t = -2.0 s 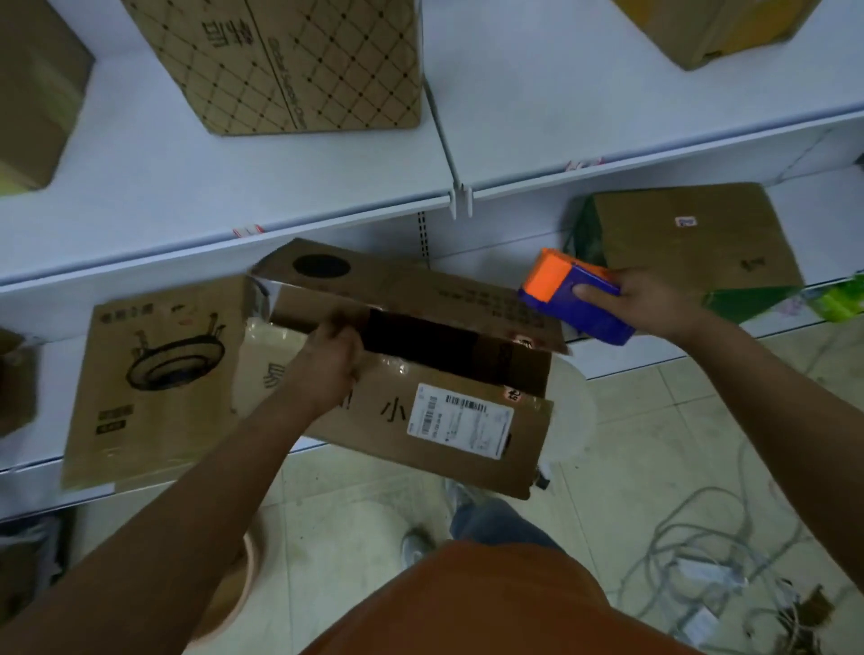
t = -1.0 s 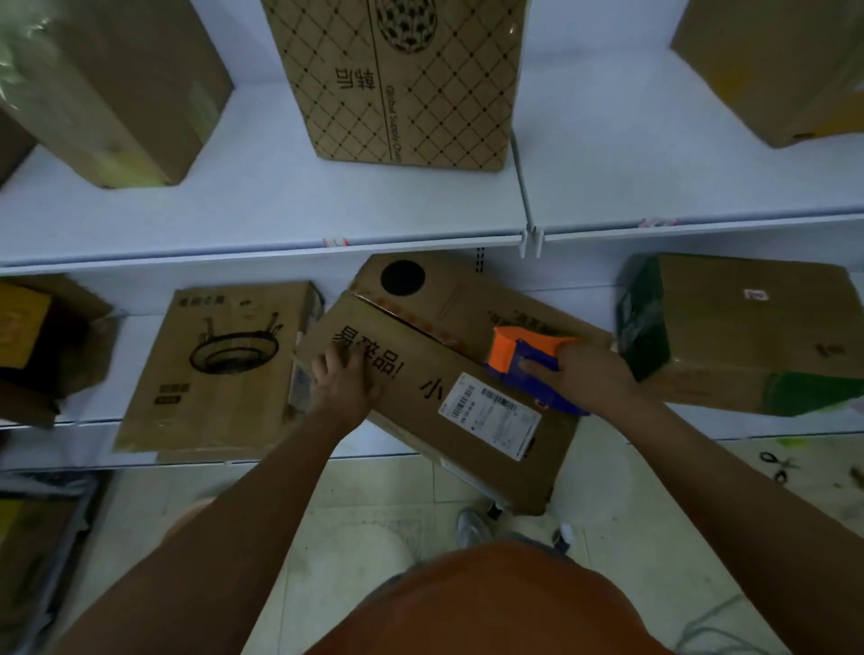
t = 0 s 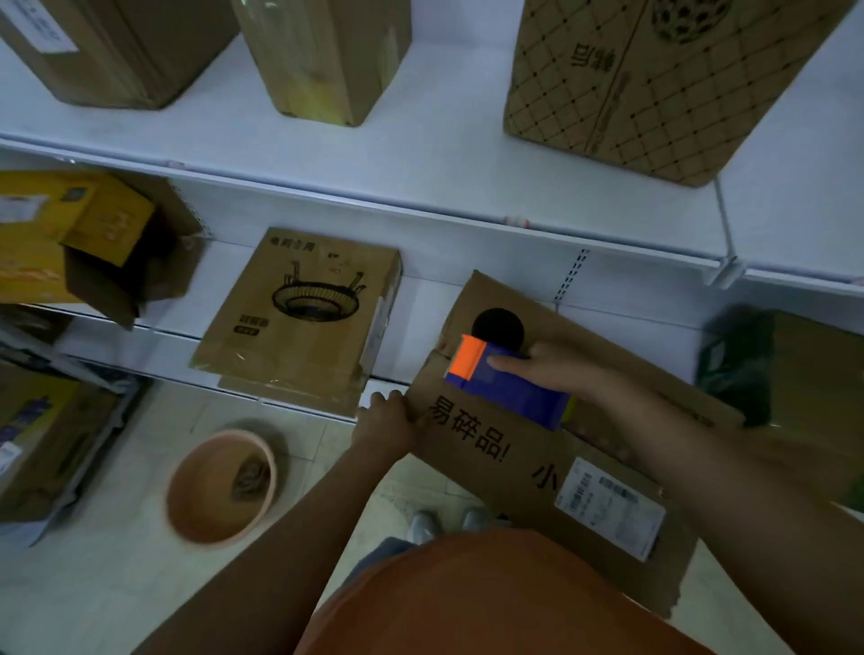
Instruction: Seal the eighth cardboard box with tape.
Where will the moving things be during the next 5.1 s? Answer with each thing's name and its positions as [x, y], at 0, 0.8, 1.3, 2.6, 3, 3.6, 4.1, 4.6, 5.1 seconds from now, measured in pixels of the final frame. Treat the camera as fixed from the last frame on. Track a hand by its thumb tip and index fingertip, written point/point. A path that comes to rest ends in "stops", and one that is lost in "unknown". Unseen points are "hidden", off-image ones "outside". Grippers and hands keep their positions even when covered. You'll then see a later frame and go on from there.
long brown cardboard box with white shipping label: [560, 425] [549, 378] [549, 378] [550, 362] [552, 367] [565, 374] [584, 373] [591, 382] [600, 389]
blue and orange tape dispenser: [508, 382] [492, 357] [489, 334] [488, 325] [506, 329] [553, 348] [553, 353] [572, 360] [656, 398]
left hand: [429, 412]/[398, 411] [444, 332]/[439, 340] [400, 321]/[404, 327] [437, 305]/[440, 335] [440, 308]/[436, 328] [435, 315]/[428, 317] [469, 360]/[457, 323] [469, 362]/[457, 326] [472, 369]/[461, 332]
right hand: [483, 355]/[517, 381] [449, 320]/[491, 356] [461, 318]/[489, 334] [463, 311]/[494, 325] [491, 321]/[522, 340] [533, 333]/[566, 346] [532, 343]/[563, 349] [565, 355]/[567, 371] [640, 388]/[655, 405]

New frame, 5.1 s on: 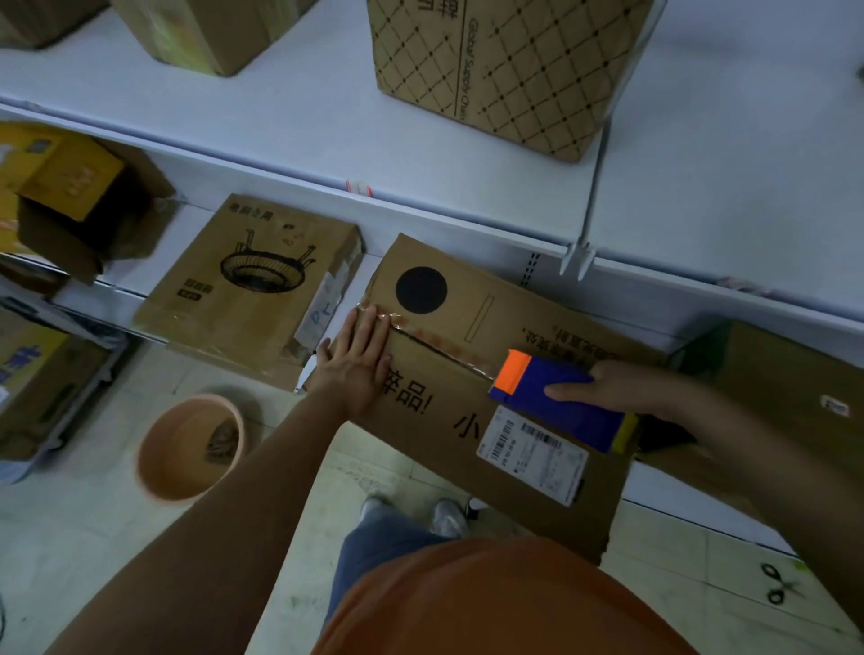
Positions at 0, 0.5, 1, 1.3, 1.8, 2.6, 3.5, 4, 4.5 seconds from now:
long brown cardboard box with white shipping label: [497, 385] [489, 378] [491, 375] [499, 375] [491, 361] [504, 360] [564, 368] [573, 367] [596, 378]
blue and orange tape dispenser: [560, 400] [559, 388] [570, 388] [563, 390] [539, 366] [550, 378] [561, 380] [614, 378] [686, 451]
left hand: [388, 352]/[384, 313] [448, 383]/[442, 341] [446, 387]/[429, 337] [416, 406]/[365, 395] [398, 340]/[394, 363] [493, 416]/[478, 440] [632, 476]/[552, 440] [617, 472]/[518, 433] [624, 467]/[518, 430]
right hand: [541, 387]/[563, 408] [535, 374]/[552, 387] [555, 367]/[562, 389] [542, 372]/[556, 390] [518, 342]/[530, 360] [535, 349]/[554, 365] [551, 350]/[553, 362] [602, 358]/[599, 384] [679, 448]/[666, 458]

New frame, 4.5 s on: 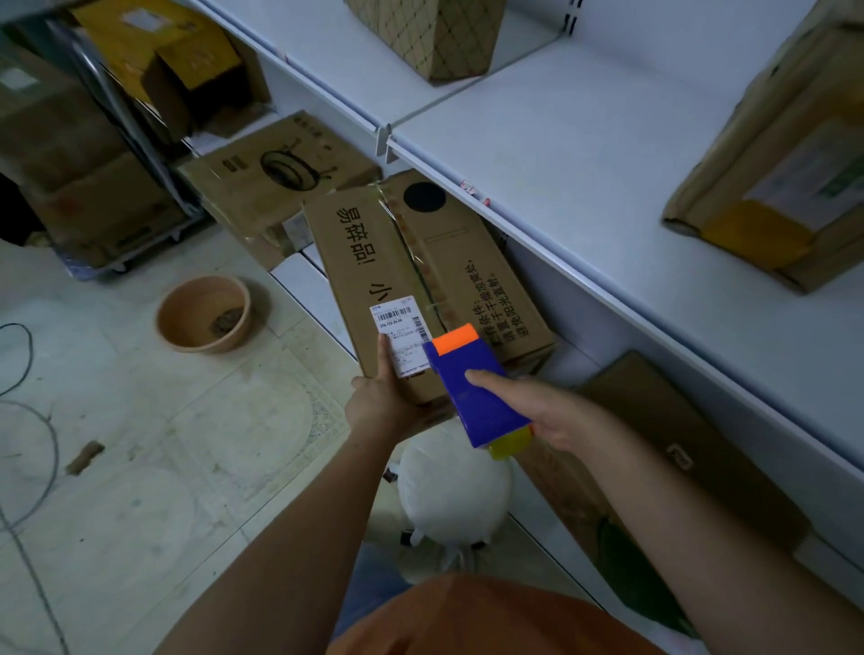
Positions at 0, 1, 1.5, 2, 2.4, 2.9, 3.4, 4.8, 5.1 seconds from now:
long brown cardboard box with white shipping label: [425, 290] [424, 292] [424, 292] [425, 292] [428, 292] [398, 268] [393, 263] [393, 259] [397, 269]
blue and orange tape dispenser: [478, 388] [505, 429] [510, 429] [506, 438] [507, 442] [461, 399] [463, 404] [484, 438] [486, 381]
left hand: [447, 402]/[378, 334] [429, 412]/[359, 334] [428, 412]/[360, 336] [426, 416]/[355, 333] [433, 412]/[366, 331] [412, 333]/[361, 309] [401, 337]/[347, 298] [446, 340]/[443, 304] [438, 332]/[436, 297]
right hand: [465, 374]/[466, 394] [498, 416]/[496, 431] [507, 412]/[500, 431] [497, 425]/[500, 446] [494, 425]/[499, 446] [453, 384]/[463, 409] [447, 384]/[459, 407] [485, 428]/[503, 455] [486, 375]/[484, 408]

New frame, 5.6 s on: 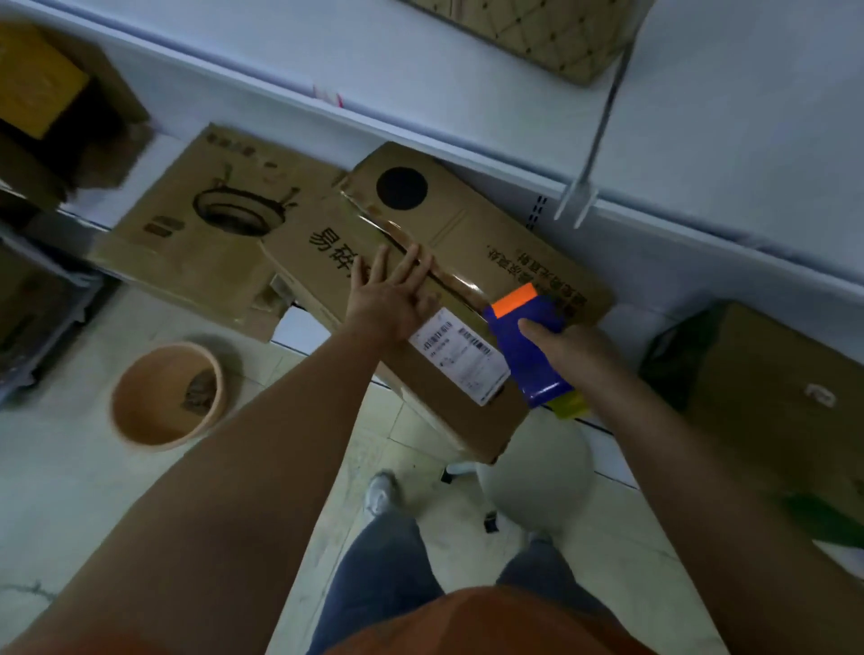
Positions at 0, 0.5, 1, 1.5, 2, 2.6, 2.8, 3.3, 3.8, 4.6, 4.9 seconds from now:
long brown cardboard box with white shipping label: [439, 290] [464, 314] [490, 336] [498, 338] stops
blue and orange tape dispenser: [532, 346] [542, 346] [498, 383] [478, 474] [577, 512] [668, 517] [713, 521] [828, 586] [783, 594] outside outside
left hand: [435, 292]/[428, 253] [342, 262]/[315, 261] [441, 264]/[458, 290] [482, 406]/[498, 424] [612, 454]/[649, 439] [725, 431]/[745, 450] [779, 428]/[808, 446] outside outside outside outside
right hand: [522, 316]/[540, 348] [520, 321]/[545, 356] [497, 413]/[503, 422] [471, 511]/[486, 489] [559, 574]/[582, 513] [657, 576]/[662, 507] [710, 596]/[693, 516] [800, 648]/[814, 619] outside/[750, 621] outside outside

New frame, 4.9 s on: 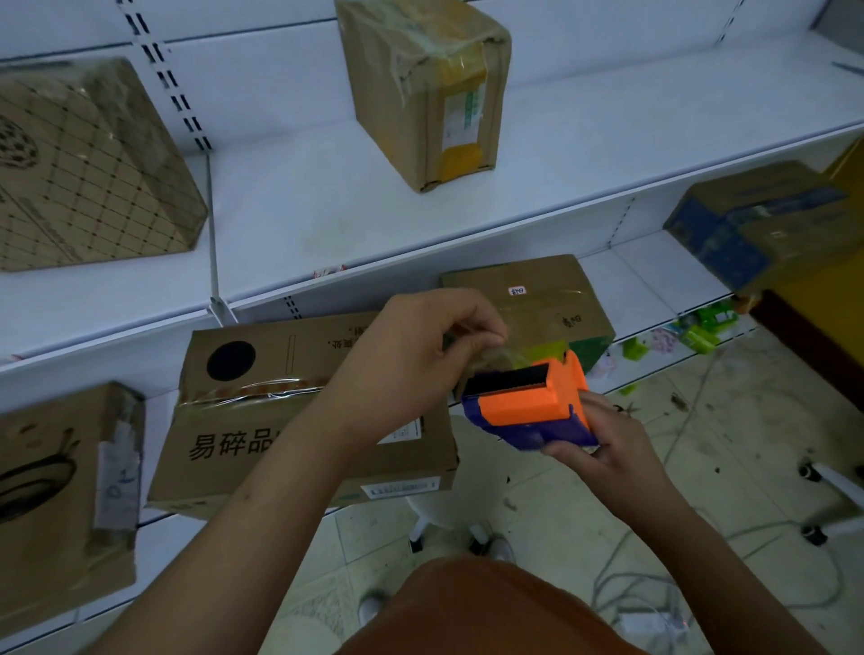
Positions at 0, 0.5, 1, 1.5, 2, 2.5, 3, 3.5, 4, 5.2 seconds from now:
long brown cardboard box with white shipping label: [308, 411] [308, 411] [308, 411] [308, 411] [308, 411] [308, 411] [312, 401] [307, 400] [317, 408] [315, 378]
blue and orange tape dispenser: [531, 401] [547, 405] [496, 418] [496, 436] [488, 405] [477, 362] [482, 401] [485, 400] [499, 397] [458, 357]
left hand: [490, 333]/[503, 335] [526, 356]/[535, 357] [454, 347]/[462, 347] [381, 314]/[381, 313] [407, 320]/[409, 310] [469, 428]/[474, 353] [434, 450]/[426, 388] [436, 380]/[396, 360] [452, 395]/[415, 357] [429, 283]/[430, 293]
right hand: [540, 438]/[535, 413] [554, 445]/[546, 426] [507, 453]/[508, 437] [506, 456]/[513, 469] [497, 417]/[489, 421] [483, 344]/[468, 357] [489, 387]/[484, 416] [490, 391]/[482, 412] [497, 372]/[489, 391] [456, 343]/[450, 363]

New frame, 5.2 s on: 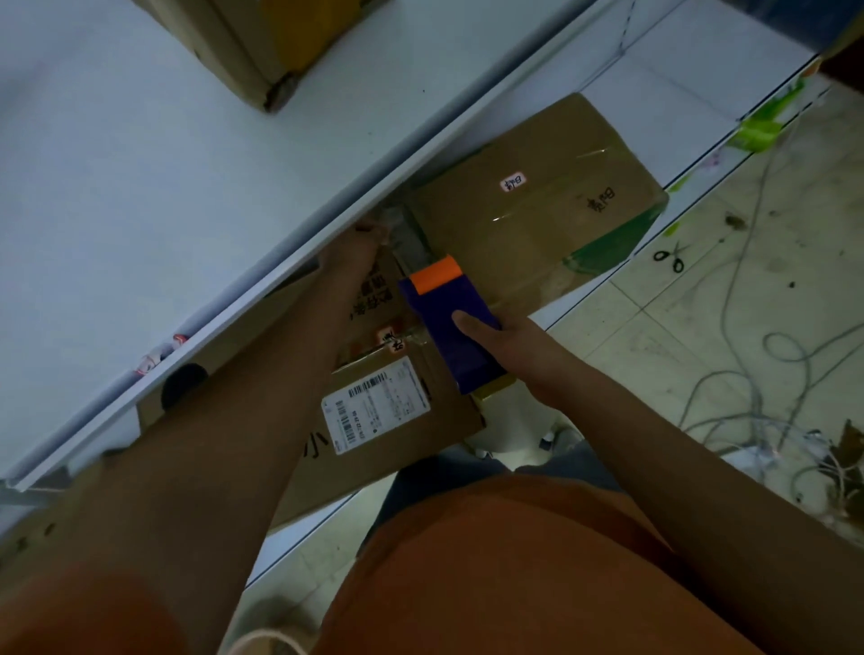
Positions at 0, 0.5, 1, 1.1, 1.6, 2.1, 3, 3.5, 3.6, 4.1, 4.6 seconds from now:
long brown cardboard box with white shipping label: [304, 385] [308, 390] [312, 394] [318, 396] [312, 399] [314, 398] [296, 419] [284, 453] [280, 453] [280, 440] [278, 443]
blue and orange tape dispenser: [459, 325] [447, 307] [461, 337] [464, 343] [459, 348] [487, 368] [523, 483] [514, 507] [517, 508] [501, 501] [522, 576]
right hand: [450, 312]/[452, 334] [435, 288]/[441, 300] [450, 319]/[457, 343] [456, 326]/[462, 349] [455, 334]/[463, 359] [480, 334]/[484, 364] [524, 447]/[516, 464] [496, 476]/[506, 490] [502, 475]/[512, 494] [502, 472]/[492, 489] [524, 556]/[514, 561]

